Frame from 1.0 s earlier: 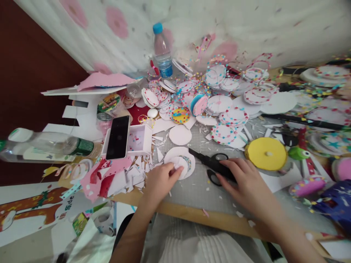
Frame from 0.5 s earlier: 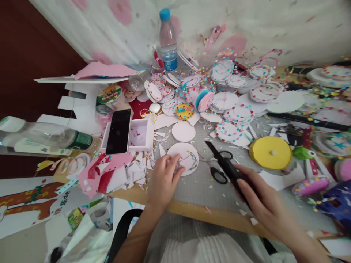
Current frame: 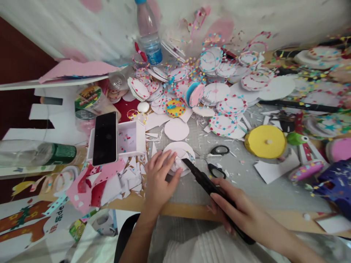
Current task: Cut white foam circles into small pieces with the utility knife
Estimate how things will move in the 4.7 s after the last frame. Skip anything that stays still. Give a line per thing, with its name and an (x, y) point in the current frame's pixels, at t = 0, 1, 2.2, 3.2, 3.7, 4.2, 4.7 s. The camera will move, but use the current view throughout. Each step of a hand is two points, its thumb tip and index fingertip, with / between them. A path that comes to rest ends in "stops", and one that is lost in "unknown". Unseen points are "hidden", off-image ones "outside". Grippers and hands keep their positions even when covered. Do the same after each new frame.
black utility knife: (218, 199) (215, 193) (228, 182) (221, 183) (214, 191) (210, 193) (227, 194)
left hand: (179, 168)/(177, 154) (181, 169)/(179, 153) (182, 172)/(187, 149) (180, 172)/(185, 149) (181, 171)/(181, 147) (179, 171)/(179, 148) (178, 170)/(178, 149)
right hand: (212, 194)/(204, 188) (206, 189)/(197, 179) (218, 183)/(207, 179) (211, 181)/(210, 187) (204, 184)/(197, 181) (202, 187)/(194, 172) (219, 193)/(211, 172)

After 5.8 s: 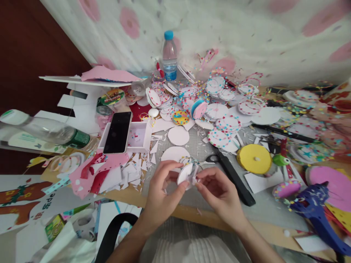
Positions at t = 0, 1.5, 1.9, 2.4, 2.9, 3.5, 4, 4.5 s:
large white foam circle: (175, 156) (175, 156) (175, 156) (172, 157) (171, 159) (172, 133) stops
small foam circle with colorful beaded ring: (186, 172) (196, 183) (183, 173) (169, 161) (170, 157) (164, 126) (163, 131) (163, 131)
tiny pinkish-white foam piece: (195, 180) hidden (202, 189) (185, 176) (203, 183) (203, 193) (203, 176) (192, 166)
left hand: (186, 182)/(185, 167) (192, 196)/(201, 177) (178, 179)/(186, 177) (168, 172)/(174, 160) (169, 172)/(172, 154) (171, 144)/(163, 129) (168, 148)/(166, 152) (193, 165)/(183, 175)
right hand: (197, 182)/(198, 179) (196, 185)/(196, 196) (201, 190)/(202, 201) (183, 176)/(178, 182) (202, 184)/(193, 189) (200, 195)/(203, 205) (200, 179)/(204, 188) (192, 172)/(195, 179)

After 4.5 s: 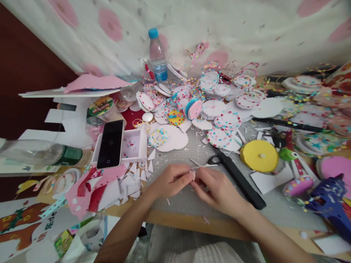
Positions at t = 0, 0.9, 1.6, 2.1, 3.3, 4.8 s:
tiny pinkish-white foam piece: (192, 174) (192, 176) (192, 180) (193, 185) (195, 181) (197, 182)
left hand: (194, 174)/(184, 186) (194, 178)/(185, 185) (192, 184)/(185, 189) (192, 188)/(187, 194) (196, 177)/(189, 189) (197, 184)/(188, 193)
right hand: (193, 180)/(198, 188) (197, 182)/(199, 191) (192, 184)/(199, 193) (195, 188)/(198, 199) (196, 183)/(198, 195) (199, 185)/(203, 199)

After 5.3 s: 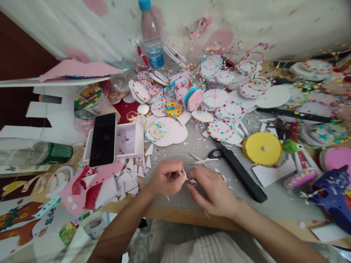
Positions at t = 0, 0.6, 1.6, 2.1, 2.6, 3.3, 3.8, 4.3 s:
tiny pinkish-white foam piece: (184, 174) (193, 171) (192, 170) (193, 175) stops
left hand: (186, 177)/(177, 183) (195, 177)/(189, 178) (192, 172)/(189, 177) (192, 177)/(192, 182) (190, 173)/(188, 183) (194, 175)/(185, 183) (192, 176)/(185, 183) (190, 178)/(187, 184)
right hand: (191, 184)/(190, 186) (195, 172)/(193, 176) (195, 174)/(196, 182) (197, 181)/(199, 191) (198, 181)/(204, 192) (195, 178)/(197, 186) stops

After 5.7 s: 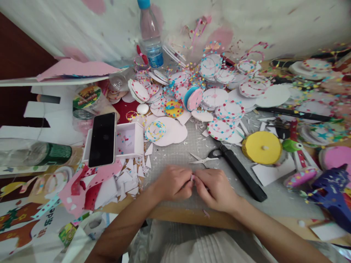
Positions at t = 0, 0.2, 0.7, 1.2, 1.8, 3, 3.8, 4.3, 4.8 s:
tiny pinkish-white foam piece: (192, 177) (192, 176) (193, 170) (191, 168) (190, 169) (191, 172) (190, 170) (189, 166) (176, 184)
left hand: (190, 181)/(187, 187) (189, 177)/(188, 185) (191, 174)/(188, 180) (189, 172)/(187, 180) (188, 172)/(183, 183) (187, 174)/(186, 182) (188, 167)/(190, 164) (189, 169)/(189, 165) (176, 185)/(175, 181)
right hand: (195, 179)/(200, 191) (194, 179)/(200, 189) (195, 172)/(197, 179) (193, 169)/(196, 176) (193, 171)/(195, 178) (193, 171)/(194, 179) (193, 172)/(191, 173) (195, 170)/(193, 168) (226, 170)/(227, 163)

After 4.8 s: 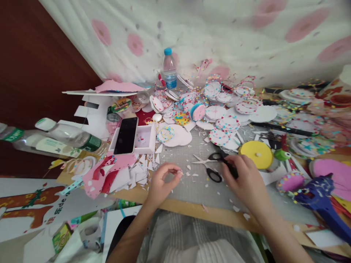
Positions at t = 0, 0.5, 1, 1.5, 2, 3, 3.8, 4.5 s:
black utility knife: (235, 172) (236, 171) (220, 191) (213, 195) (206, 197) (204, 194) (202, 195) (199, 195)
tiny pinkish-white foam piece: (180, 172) (182, 171) (181, 168) (182, 167) stops
left hand: (180, 173)/(180, 171) (180, 171)/(183, 170) (181, 170)/(182, 168) (180, 169)/(182, 168) (181, 169)/(185, 168) stops
right hand: (222, 165)/(223, 160) (230, 171)/(234, 166) (213, 189)/(215, 182) (206, 192)/(211, 187) (203, 195)/(198, 176) (201, 192)/(195, 173) (199, 193)/(194, 174) (198, 194)/(194, 176)

